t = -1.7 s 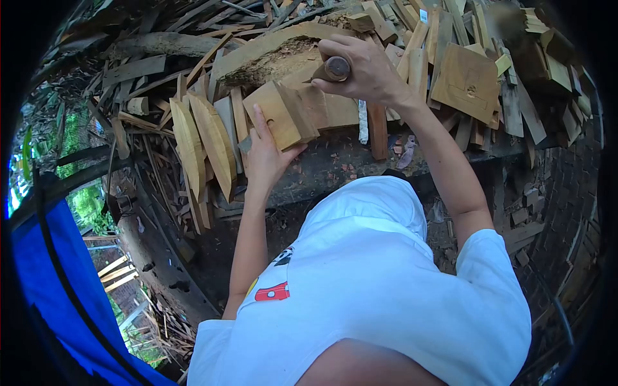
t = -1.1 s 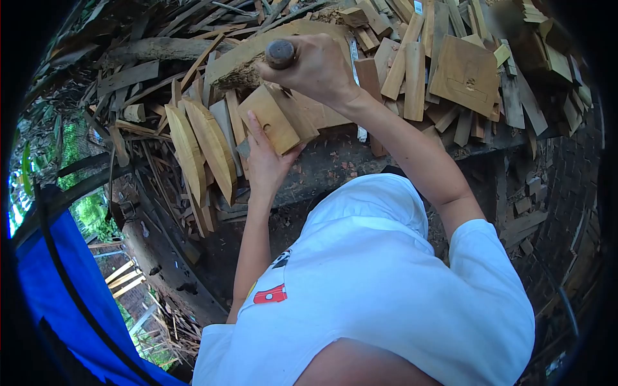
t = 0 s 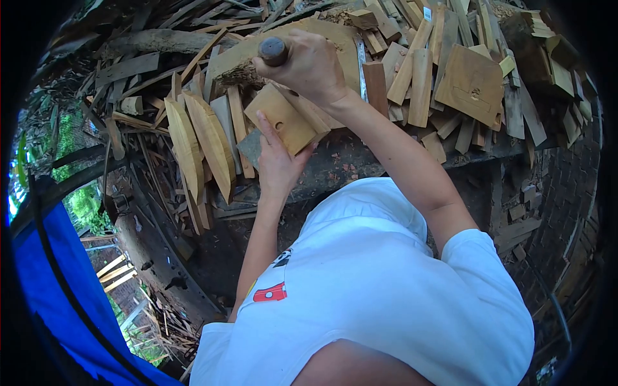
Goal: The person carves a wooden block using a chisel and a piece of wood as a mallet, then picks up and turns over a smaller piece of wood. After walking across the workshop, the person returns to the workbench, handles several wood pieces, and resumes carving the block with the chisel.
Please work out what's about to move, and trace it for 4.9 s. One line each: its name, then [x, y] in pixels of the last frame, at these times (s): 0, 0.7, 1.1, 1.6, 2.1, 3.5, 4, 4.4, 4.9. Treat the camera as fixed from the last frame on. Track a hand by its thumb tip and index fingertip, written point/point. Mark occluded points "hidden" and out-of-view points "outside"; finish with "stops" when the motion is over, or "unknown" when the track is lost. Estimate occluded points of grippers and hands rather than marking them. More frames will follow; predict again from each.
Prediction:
wood-handled chisel: [273, 57] [262, 80] [269, 74] [279, 55] [273, 72] hidden [258, 68] [275, 70] [283, 60]
long reddish wooden bar: [376, 95] [376, 95] [376, 105] [383, 92] [336, 3] [282, 82] [368, 71] [374, 91] [340, 13]
left hand: [311, 145]/[254, 112] [283, 81]/[277, 71] [285, 55]/[278, 61] [303, 37]/[295, 51] [297, 55]/[288, 67] [314, 82]/[296, 61] [261, 40]/[254, 52] [305, 52]/[293, 66] [310, 53]/[305, 56]
right hand: [256, 62]/[274, 53] [355, 72]/[355, 71] [367, 135]/[388, 126] [388, 122]/[399, 113] [333, 43]/outside [317, 114]/[291, 72] [381, 94]/[385, 70] [386, 110]/[392, 90] [355, 66]/[362, 6]

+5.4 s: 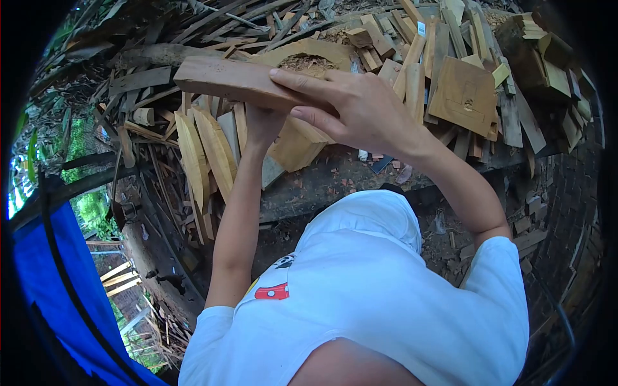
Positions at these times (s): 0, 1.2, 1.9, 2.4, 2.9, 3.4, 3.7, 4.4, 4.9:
wood-handled chisel: hidden [259, 93] [255, 78] [249, 79] [238, 81] hidden hidden hidden hidden
long reddish wooden bar: [266, 87] [317, 74] [305, 60] [297, 50] [240, 41] [238, 59] [228, 71] [232, 72] [204, 42]
left hand: [294, 92]/[278, 75] [259, 72]/[254, 80] [267, 57]/[261, 66] [257, 55]/[254, 64] [247, 60]/[244, 54] [252, 57]/[239, 50] [253, 68]/[235, 56] [259, 68]/[238, 56] [267, 74]/[251, 63]
right hand: [297, 115]/[278, 73] [337, 97]/[333, 65] unknown

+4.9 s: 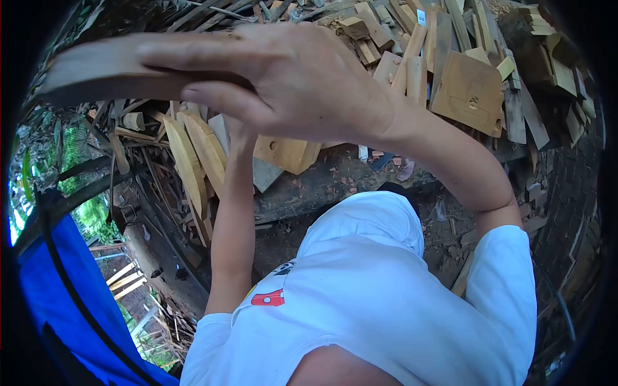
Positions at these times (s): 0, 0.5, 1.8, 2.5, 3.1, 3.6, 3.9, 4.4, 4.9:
wood-handled chisel: hidden [251, 121] [232, 101] hidden hidden hidden hidden hidden [227, 99]
long reddish wooden bar: [174, 69] [251, 58] [278, 60] [163, 91] [175, 117] [208, 99] [225, 88] [214, 5] [289, 71]
left hand: [256, 82]/[236, 70] [277, 96]/[270, 104] [227, 74]/[222, 87] [240, 89]/[230, 78] unknown
right hand: [237, 103]/[204, 76] [273, 81]/[256, 48] [304, 80]/[292, 46] [202, 108]/[173, 83] [220, 128]/[190, 99] [238, 120]/[195, 90] [253, 106]/[215, 81] [243, 80]/[198, 36] [308, 88]/[298, 61]

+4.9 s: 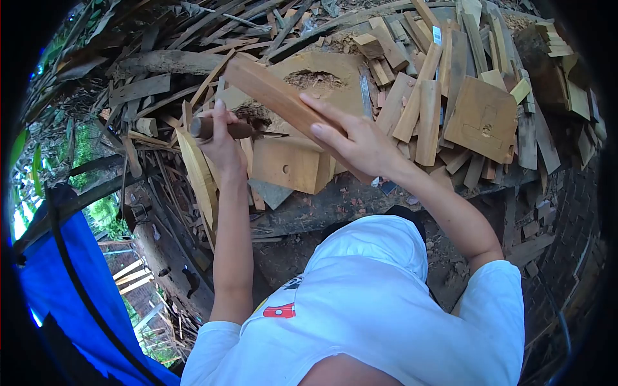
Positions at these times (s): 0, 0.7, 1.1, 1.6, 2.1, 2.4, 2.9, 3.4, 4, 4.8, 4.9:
wood-handled chisel: [237, 130] [207, 143] [285, 159] [375, 141] [363, 168] [366, 175] [352, 153] [274, 133] [274, 133] [273, 129] [273, 128]
long reddish wooden bar: [297, 112] [382, 125] [365, 165] [365, 165] [365, 165] [365, 165] [365, 165] [383, 135] [385, 132] [369, 118] [348, 120]
left hand: [219, 104]/[220, 116] [174, 133]/[179, 142] [335, 183]/[316, 179] [294, 147]/[246, 133] [291, 175]/[300, 131] [291, 178]/[307, 125] [356, 166]/[355, 143] [297, 116]/[291, 125] [300, 121]/[292, 127] [301, 114]/[291, 125] [299, 112]/[293, 123]
right hand: [317, 128]/[308, 95] [392, 147]/[400, 124] [320, 148]/[304, 158] [365, 170]/[368, 168] [362, 195]/[363, 178] [373, 201]/[371, 161] [350, 169]/[343, 136] [394, 160]/[399, 142] [389, 163]/[400, 128] [371, 141]/[389, 101] [352, 144]/[366, 81]

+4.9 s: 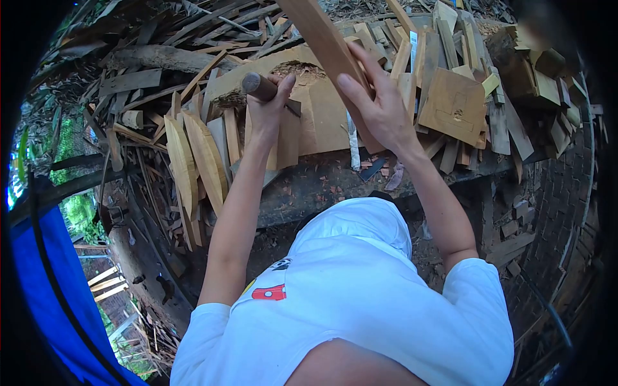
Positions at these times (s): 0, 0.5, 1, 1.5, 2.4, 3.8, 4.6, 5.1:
wood-handled chisel: [267, 92] [272, 91] [277, 91] [282, 91] [292, 79] hidden [289, 46] [274, 89]
long reddish wooden bar: [338, 64] [188, 68] [243, 100] [228, 73] [255, 64] [265, 78] [344, 86] [360, 95]
left hand: [292, 79]/[285, 89] [300, 86]/[298, 80] [298, 82]/[298, 78] [306, 78]/[306, 78] [313, 80]/[312, 76] [315, 69]/[311, 63] [310, 47]/[309, 52] [281, 57]/[279, 72]
right hand: [341, 81]/[351, 43] [237, 104]/[206, 48] [292, 122]/[259, 92] [276, 108]/[245, 73] [281, 106]/[256, 58] [308, 105]/[280, 66] [364, 117]/[362, 74] [377, 121]/[375, 86]

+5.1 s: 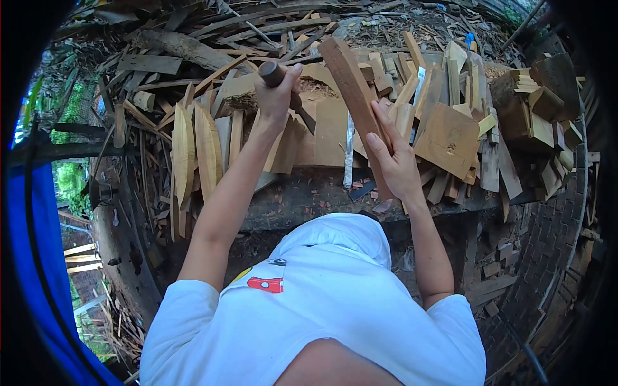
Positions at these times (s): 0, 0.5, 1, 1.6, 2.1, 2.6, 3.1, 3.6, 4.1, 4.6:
long reddish wooden bar: [361, 111] [358, 117] [360, 123] [368, 130] [364, 130] [337, 114] [296, 86] [280, 79] [281, 75] [294, 102]
left hand: [300, 68]/[295, 80] [299, 83]/[293, 94] [315, 83]/[303, 89] [298, 72]/[293, 84] [309, 85]/[301, 101] [298, 85]/[294, 98] [313, 92]/[313, 90] [312, 88]/[311, 92] [322, 93]/[320, 88] [321, 89]/[322, 86]
right hand: [372, 136]/[376, 106] [367, 143]/[372, 113] [370, 146]/[376, 116] [375, 153]/[383, 125] [373, 154]/[380, 126] [347, 137]/[354, 104] [320, 118]/[314, 75] [316, 118]/[314, 61] [315, 126]/[305, 75] [325, 137]/[315, 96]

